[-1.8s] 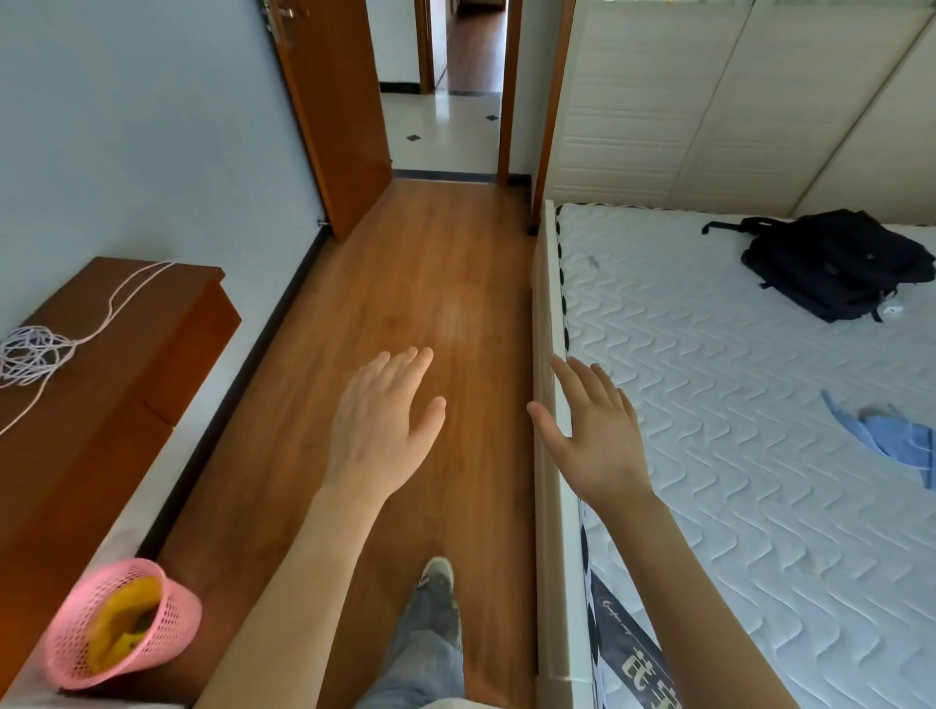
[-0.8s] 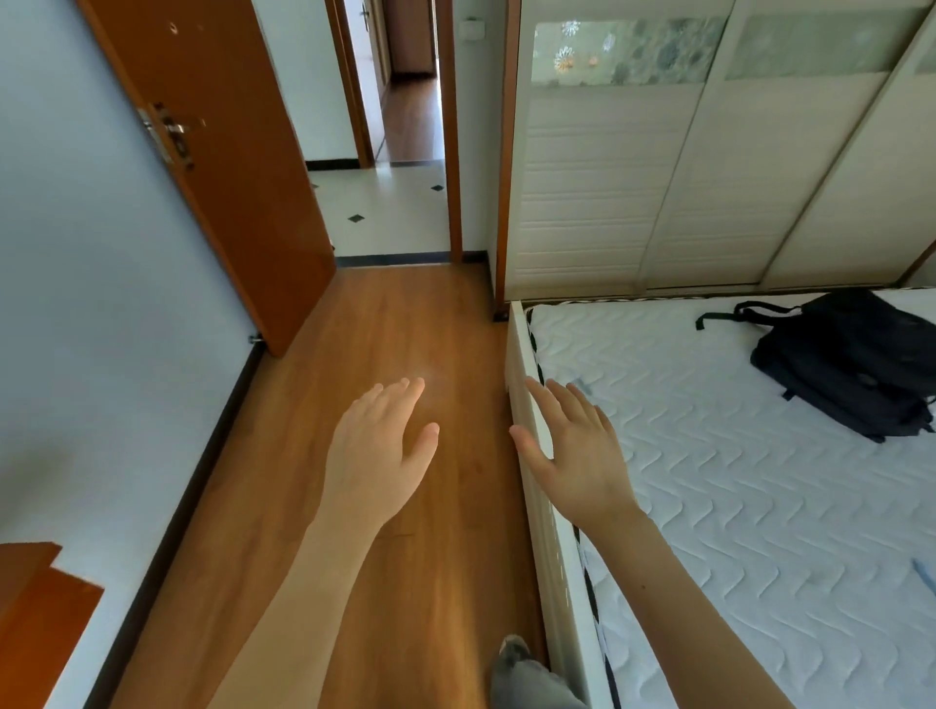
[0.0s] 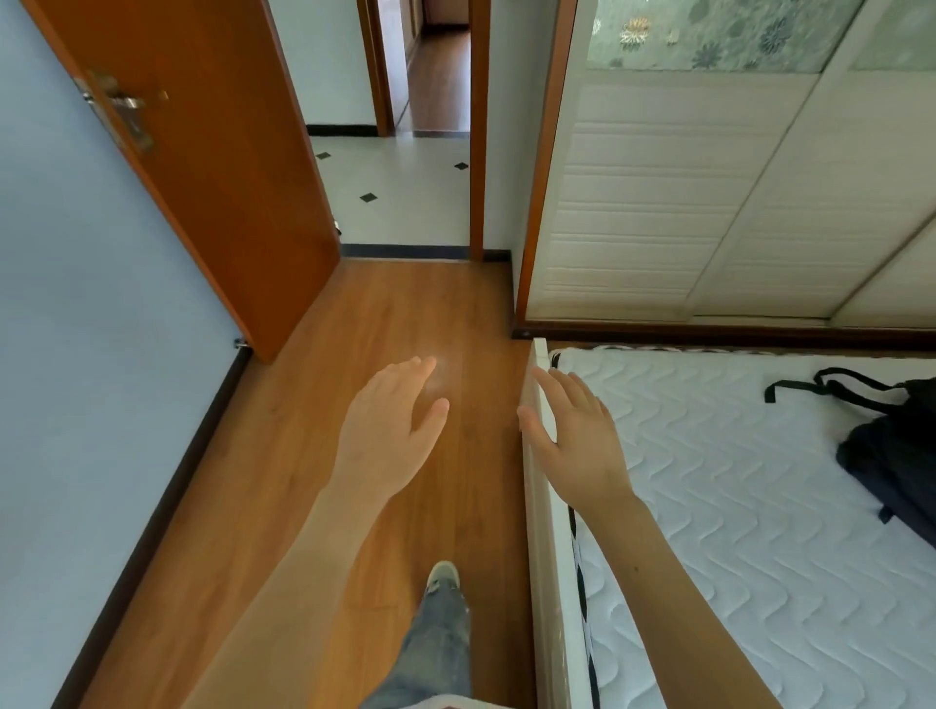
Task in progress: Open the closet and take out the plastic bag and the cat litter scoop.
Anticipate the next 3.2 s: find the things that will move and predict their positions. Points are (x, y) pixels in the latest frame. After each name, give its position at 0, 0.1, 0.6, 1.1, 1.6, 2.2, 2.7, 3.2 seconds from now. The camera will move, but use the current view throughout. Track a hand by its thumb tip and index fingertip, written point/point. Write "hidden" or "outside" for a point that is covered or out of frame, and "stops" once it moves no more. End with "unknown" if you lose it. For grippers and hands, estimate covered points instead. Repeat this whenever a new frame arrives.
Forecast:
left hand: (446, 397)/(433, 358) (435, 343)/(427, 312) (426, 213)/(426, 196) (475, 138)/(474, 126) (525, 88)/(528, 79) (552, 42)/(565, 31) (568, 22)/(577, 18) (580, 33)/(578, 35)
right hand: (526, 401)/(535, 365) (510, 344)/(521, 319) (483, 221)/(501, 207) (515, 148)/(532, 138) (552, 97)/(572, 92) (569, 45)/(591, 31) (585, 28)/(593, 8) (587, 25)/(580, 23)

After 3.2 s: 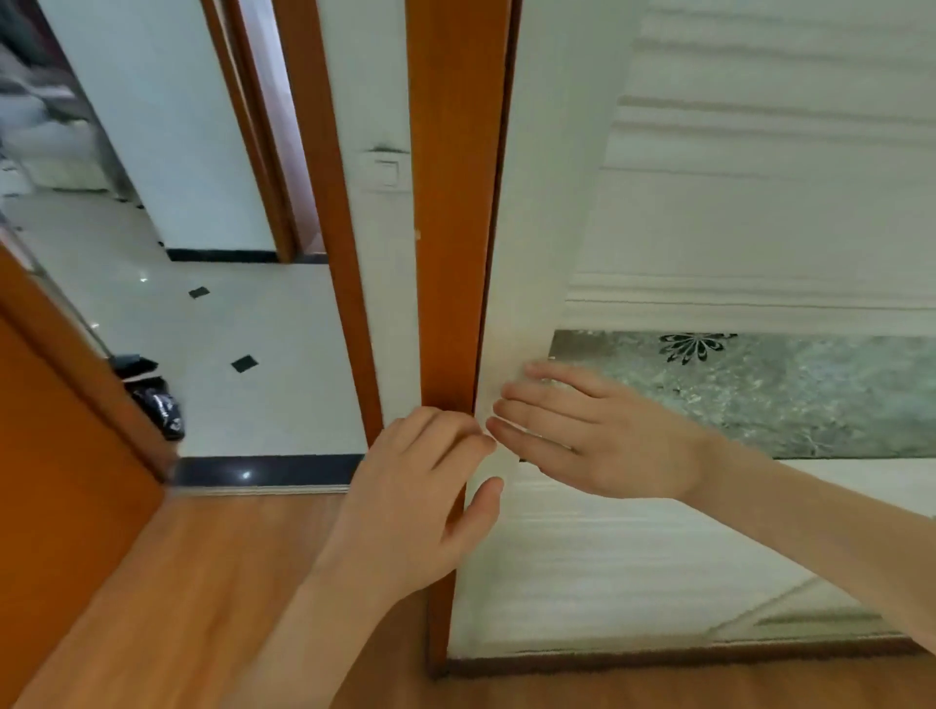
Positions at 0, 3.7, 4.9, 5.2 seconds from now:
white sliding closet door: (731, 344) outside outside outside
left hand: (498, 476)/(495, 450) (765, 484)/(764, 443) (871, 455)/(882, 430) (907, 442)/(914, 416)
right hand: (522, 422)/(498, 408) (850, 416)/(825, 390) outside outside

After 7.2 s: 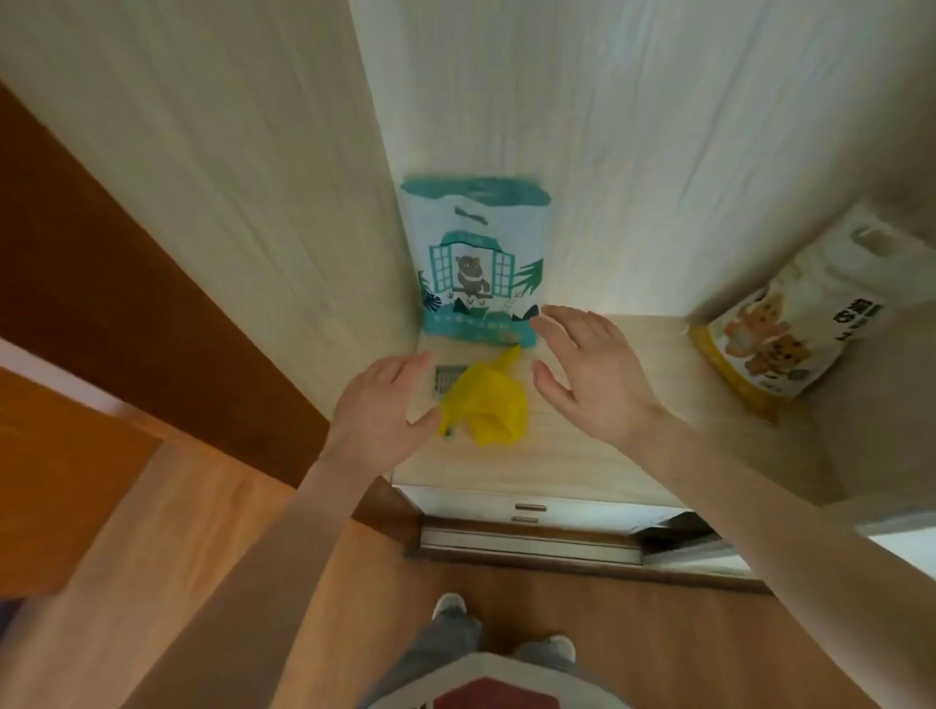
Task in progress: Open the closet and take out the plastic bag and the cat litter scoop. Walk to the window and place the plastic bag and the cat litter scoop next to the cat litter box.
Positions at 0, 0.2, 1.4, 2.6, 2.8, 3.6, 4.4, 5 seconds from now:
yellow plastic bag: (486, 401) (486, 401) (481, 403) (439, 423) (428, 427) (441, 407) (443, 409) outside
gray cat litter scoop: (449, 382) (449, 382) (449, 382) (449, 382) (450, 390) (478, 387) (483, 340) (143, 691)
left hand: (439, 402)/(425, 348) (447, 412)/(436, 359) (467, 420)/(443, 391) (427, 404)/(429, 401) (409, 420)/(409, 412) (428, 397)/(425, 392) (405, 394)/(406, 392) outside
right hand: (539, 358)/(541, 321) (510, 373)/(520, 337) (483, 443)/(480, 398) (457, 387)/(460, 389) (444, 411)/(454, 410) (489, 403)/(488, 416) (508, 363)/(512, 398) (215, 679)/outside

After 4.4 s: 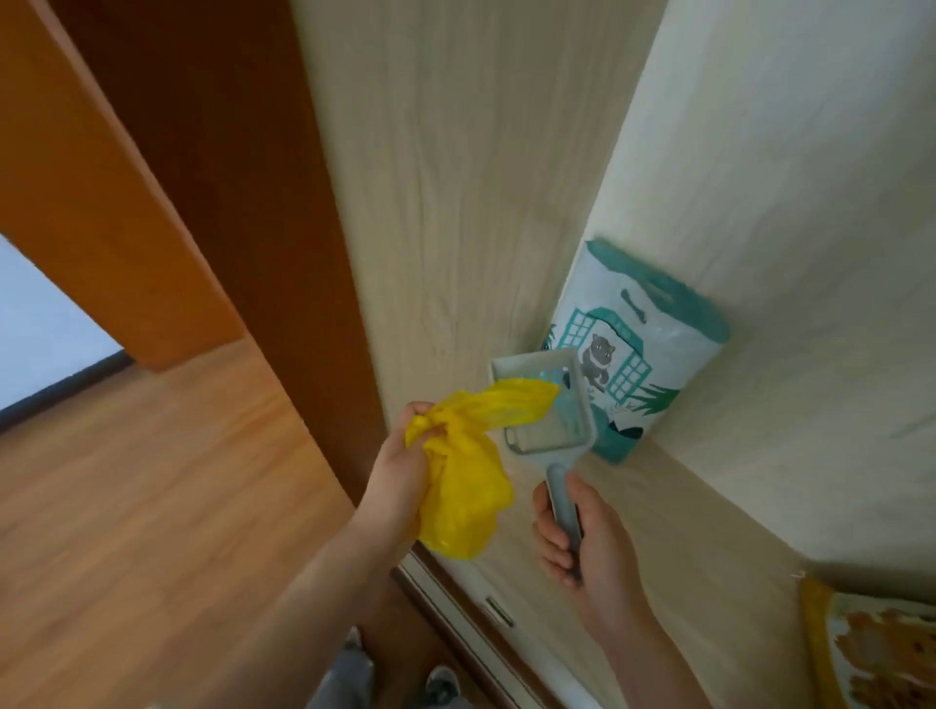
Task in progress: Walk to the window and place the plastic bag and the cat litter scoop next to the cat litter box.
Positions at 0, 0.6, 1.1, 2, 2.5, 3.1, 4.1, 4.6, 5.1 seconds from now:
yellow plastic bag: (465, 471) (11, 607) outside outside hidden hidden hidden hidden hidden
gray cat litter scoop: (550, 436) (91, 501) outside outside hidden hidden hidden hidden hidden
left hand: (446, 429)/(447, 428) outside outside outside unknown
right hand: (557, 476)/(536, 512) (123, 542)/(118, 602) outside outside unknown

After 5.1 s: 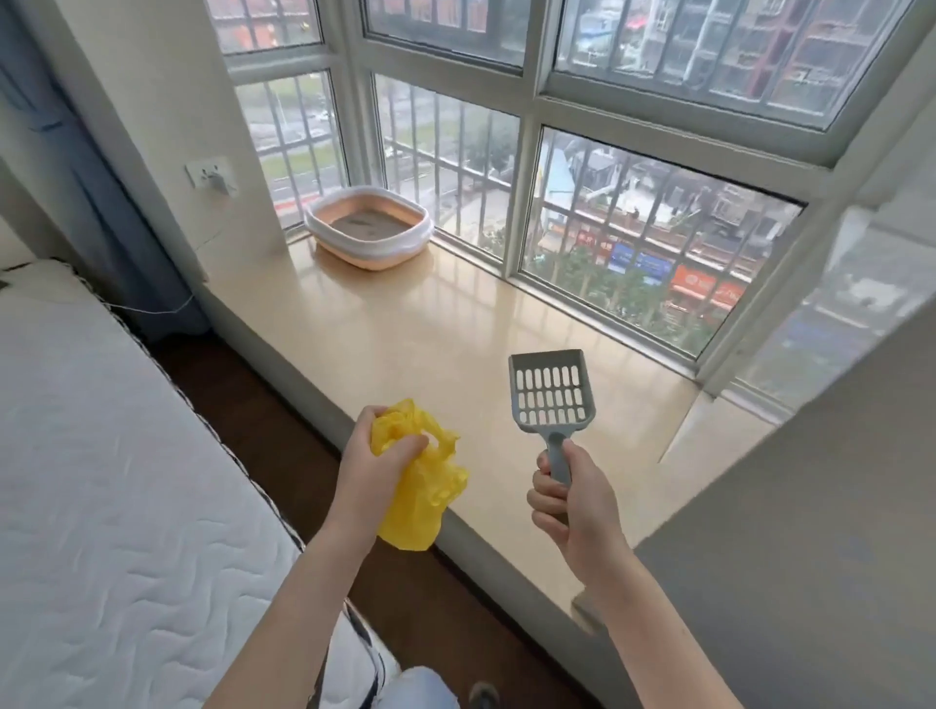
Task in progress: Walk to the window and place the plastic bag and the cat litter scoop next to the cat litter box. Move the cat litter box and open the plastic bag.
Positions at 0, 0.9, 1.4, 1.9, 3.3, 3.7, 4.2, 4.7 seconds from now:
yellow plastic bag: (417, 478) (291, 278) (248, 235) (247, 200) (325, 296) (324, 302) (318, 285) (318, 285)
gray cat litter scoop: (553, 411) (389, 252) (349, 223) (341, 205) (355, 321) (354, 327) stops
left hand: (425, 435)/(413, 416) (298, 264)/(288, 257) (252, 223)/(245, 220) (255, 196)/(249, 192) (336, 304)/(337, 297) (336, 308)/(337, 301) (347, 269)/(350, 259) (354, 249)/(346, 242)
right hand: (559, 444)/(551, 471) (387, 268)/(377, 277) (346, 230)/(336, 237) (335, 210)/(323, 212) (339, 320)/(340, 327) (335, 324)/(340, 334) (368, 281)/(365, 287) (352, 248)/(365, 251)

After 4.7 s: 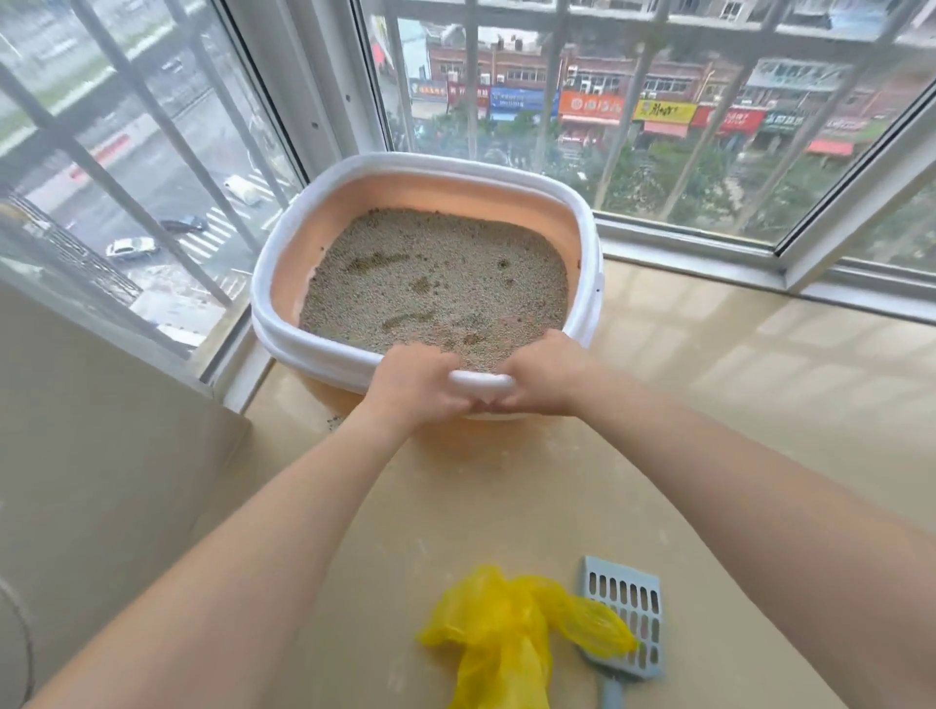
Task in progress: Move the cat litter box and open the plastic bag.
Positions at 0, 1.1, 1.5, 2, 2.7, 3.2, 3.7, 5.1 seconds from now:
gray cat litter scoop: (619, 636) (619, 636) (619, 636) (619, 636) (619, 636) (619, 636) (619, 636) (607, 618)
orange and white cat litter box: (431, 278) (569, 320) (703, 358) (842, 441) (935, 573) outside outside outside
left hand: (484, 399)/(444, 383) (662, 457)/(608, 434) (826, 533)/(763, 498) (919, 644)/(858, 588) outside/(849, 682) outside outside outside
right hand: (483, 402)/(508, 386) (657, 464)/(710, 438) (817, 540)/(880, 524) (919, 666)/outside outside outside outside outside

